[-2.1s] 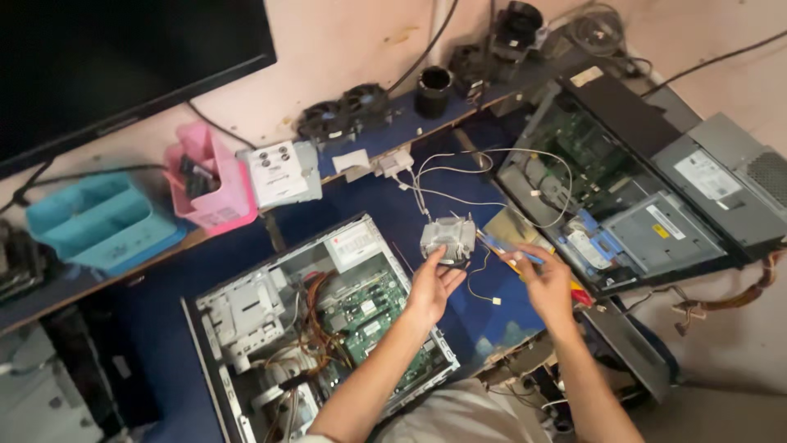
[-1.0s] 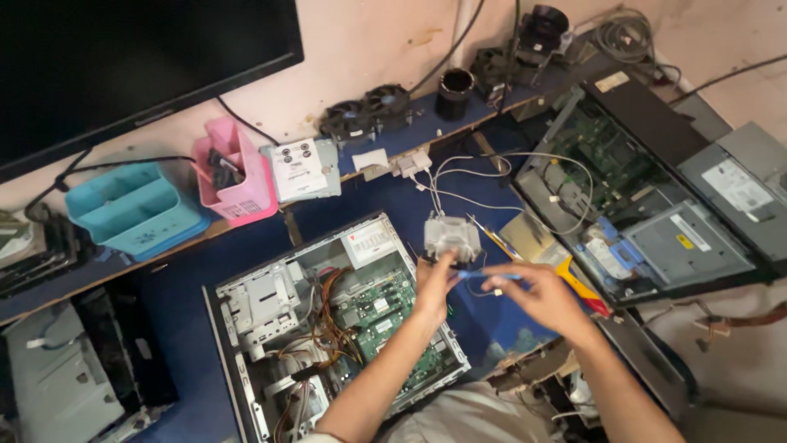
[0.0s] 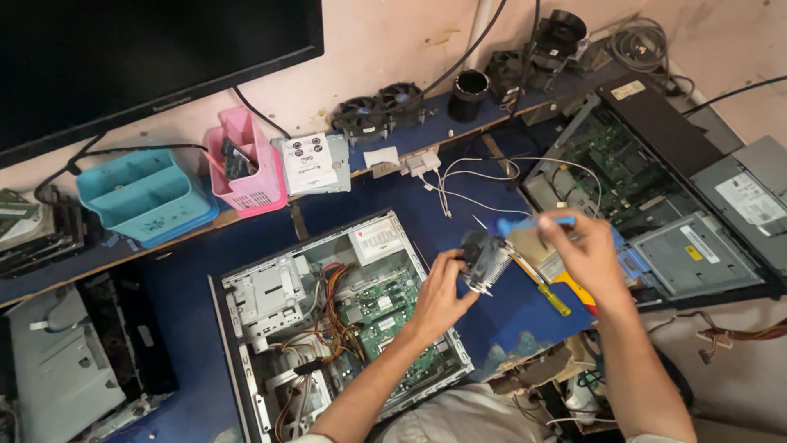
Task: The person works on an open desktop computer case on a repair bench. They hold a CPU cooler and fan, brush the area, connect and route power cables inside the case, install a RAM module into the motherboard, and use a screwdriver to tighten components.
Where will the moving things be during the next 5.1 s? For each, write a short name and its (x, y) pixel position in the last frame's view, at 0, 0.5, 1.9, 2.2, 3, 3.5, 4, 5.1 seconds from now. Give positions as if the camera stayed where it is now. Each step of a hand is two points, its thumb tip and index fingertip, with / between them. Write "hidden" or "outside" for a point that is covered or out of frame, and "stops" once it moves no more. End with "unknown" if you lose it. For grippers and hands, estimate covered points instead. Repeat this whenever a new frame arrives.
CPU cooler with black fan and metal heatsink: (483, 260) (487, 259) (484, 216) (472, 217) (466, 229) (459, 231) (454, 229) (458, 234)
small blue brush: (531, 224) (508, 237) (576, 150) (527, 202) (495, 207) (478, 222) (480, 218) (466, 250)
left hand: (475, 292)/(464, 270) (467, 286)/(475, 270) (462, 205)/(476, 205) (441, 201)/(462, 202) (441, 216)/(453, 213) (431, 219)/(446, 217) (427, 218)/(442, 216) (431, 226)/(445, 223)
right hand: (541, 227)/(537, 223) (510, 230)/(510, 226) (537, 185)/(557, 162) (547, 208)/(543, 201) (503, 218)/(499, 213) (491, 228)/(486, 224) (491, 232)/(484, 225) (488, 252)/(479, 247)

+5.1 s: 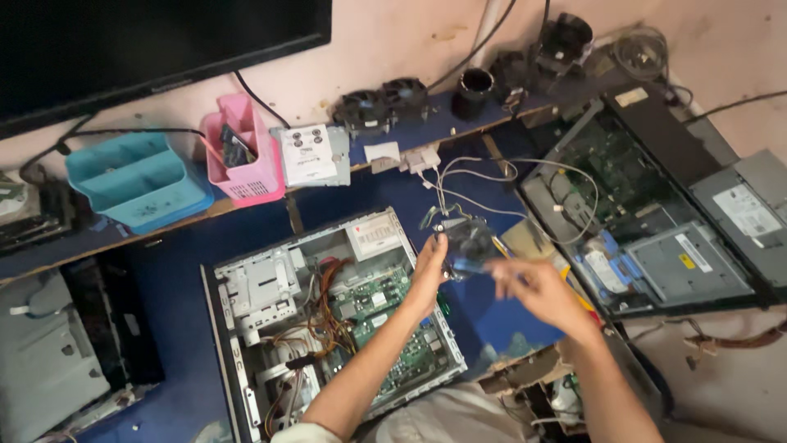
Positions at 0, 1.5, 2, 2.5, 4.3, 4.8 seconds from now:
CPU cooler with black fan and metal heatsink: (467, 246) (492, 262) (506, 255) (659, 290) stops
small blue brush: (481, 268) (709, 324) stops
green-handled screwdriver: hidden hidden hidden hidden outside (597, 341)
left hand: (439, 237)/(454, 233) (470, 263)/(470, 246) (351, 347)/(371, 329) (394, 362)/(388, 345) (581, 432)/(567, 405) unknown
right hand: (501, 269)/(491, 263) (500, 255)/(511, 225) (492, 254)/(524, 215) (530, 253)/(565, 230) (781, 318)/outside (596, 348)/(590, 327)

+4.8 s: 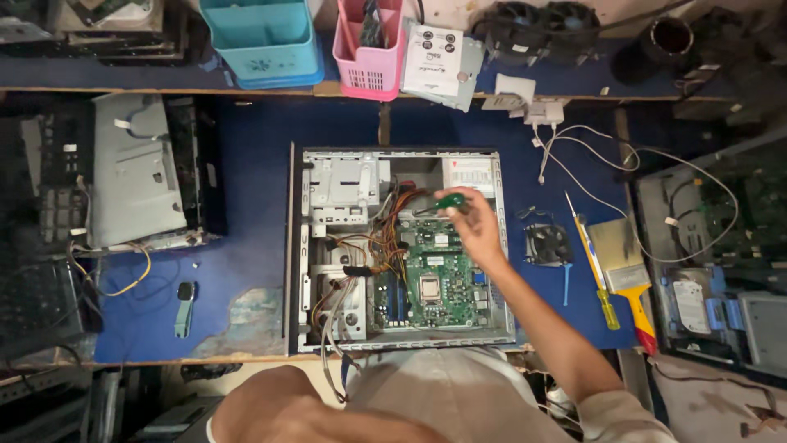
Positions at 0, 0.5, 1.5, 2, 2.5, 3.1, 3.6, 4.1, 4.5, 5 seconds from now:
green-handled screwdriver: (450, 202) (459, 213) (513, 231) (522, 212) (534, 188) (549, 160) (536, 143) (542, 102) (543, 105) (550, 134)
right hand: (448, 206)/(449, 187) (454, 218)/(452, 199) (486, 224)/(488, 208) (501, 202)/(500, 189) (521, 167)/(521, 138) (548, 281)/(542, 263) (533, 136)/(540, 113) (537, 70)/(546, 74) (536, 67)/(543, 80) (546, 99)/(552, 111)

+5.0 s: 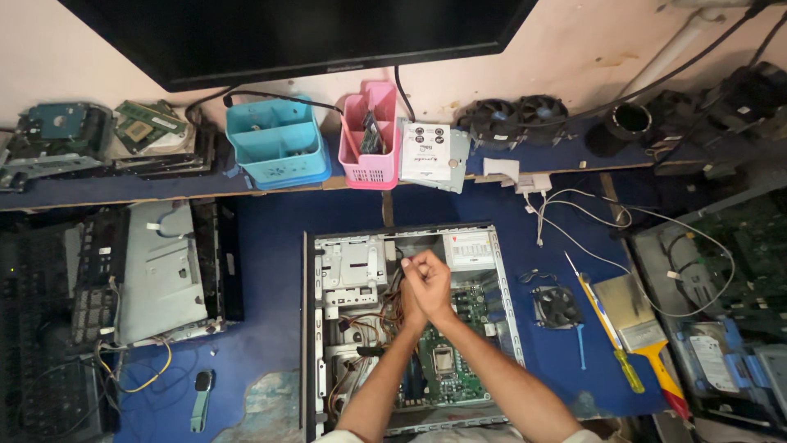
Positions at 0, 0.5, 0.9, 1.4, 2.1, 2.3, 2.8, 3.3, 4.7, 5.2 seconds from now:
green-handled screwdriver: (421, 269) (427, 299) (429, 329) (427, 342) (423, 352) (421, 346) (416, 341) (412, 334) (408, 320) (408, 321)
left hand: (436, 269)/(434, 277) (445, 296)/(440, 303) (440, 317)/(440, 327) (445, 330)/(427, 305) (432, 357)/(426, 339) (431, 355)/(419, 343) (425, 345)/(418, 327) (421, 338)/(412, 325) (418, 331)/(406, 318) (416, 328)/(408, 310)
right hand: (399, 250)/(406, 260) (405, 285)/(413, 296) (402, 317)/(411, 329) (401, 348)/(404, 338) (425, 370)/(420, 343) (427, 367)/(426, 341) (426, 355)/(414, 334) (417, 344)/(418, 327) (409, 341)/(407, 315) (409, 340)/(411, 318)

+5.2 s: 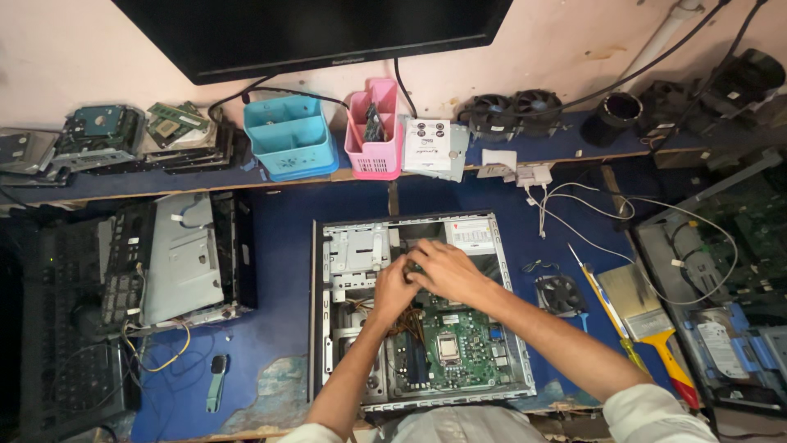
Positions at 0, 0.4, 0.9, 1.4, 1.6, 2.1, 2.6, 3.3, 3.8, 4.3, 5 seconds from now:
green-handled screwdriver: (413, 265) (413, 266) (415, 266) (418, 265) (418, 271) (423, 267) (424, 271) (454, 279) (503, 269) (577, 284) (589, 306)
left hand: (420, 272)/(413, 258) (419, 274)/(415, 261) (421, 273)/(419, 254) (429, 278)/(421, 263) (429, 276)/(424, 262) (429, 279)/(422, 267) (431, 285)/(424, 267) (421, 299)/(430, 281) (446, 300)/(448, 293) (457, 316)/(460, 312) (460, 326)/(460, 320)
right hand: (414, 278)/(415, 260) (414, 279)/(411, 254) (421, 277)/(417, 259) (422, 278)/(417, 264) (427, 281)/(420, 267) (425, 279)/(426, 259) (430, 282)/(427, 265) (451, 286)/(449, 268) (503, 275)/(503, 259) (570, 273)/(565, 262) (562, 305)/(572, 302)

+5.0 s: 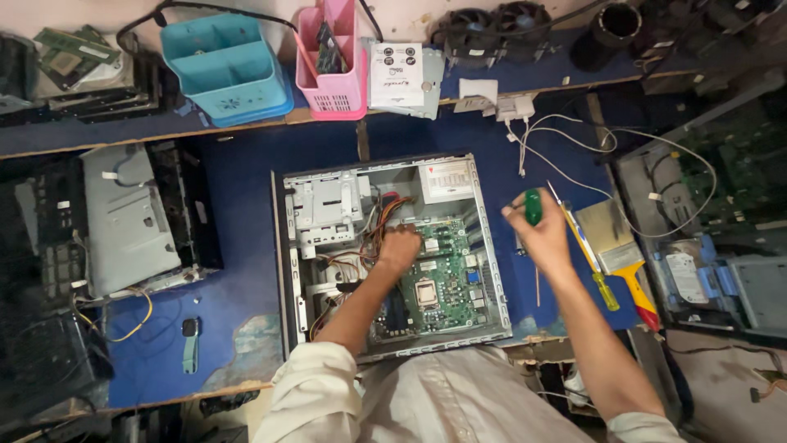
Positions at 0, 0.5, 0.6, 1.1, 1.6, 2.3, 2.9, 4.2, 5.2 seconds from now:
green-handled screwdriver: (532, 209) (524, 221) (521, 221) (497, 232) (481, 240) (512, 230) (544, 219) (420, 270) (419, 264)
left hand: (415, 243)/(415, 237) (415, 247)/(416, 236) (415, 247)/(417, 237) (438, 246)/(429, 241) (460, 235)/(467, 233) (409, 303)/(408, 291) (393, 288)/(391, 283) (408, 279)/(415, 257) (437, 265)/(439, 252)
right hand: (507, 211)/(516, 207) (499, 222)/(507, 220) (497, 222)/(503, 221) (483, 238)/(484, 230) (472, 241)/(465, 229) (485, 239)/(485, 230) (540, 203)/(524, 210) (402, 273)/(402, 263) (389, 266)/(406, 275)

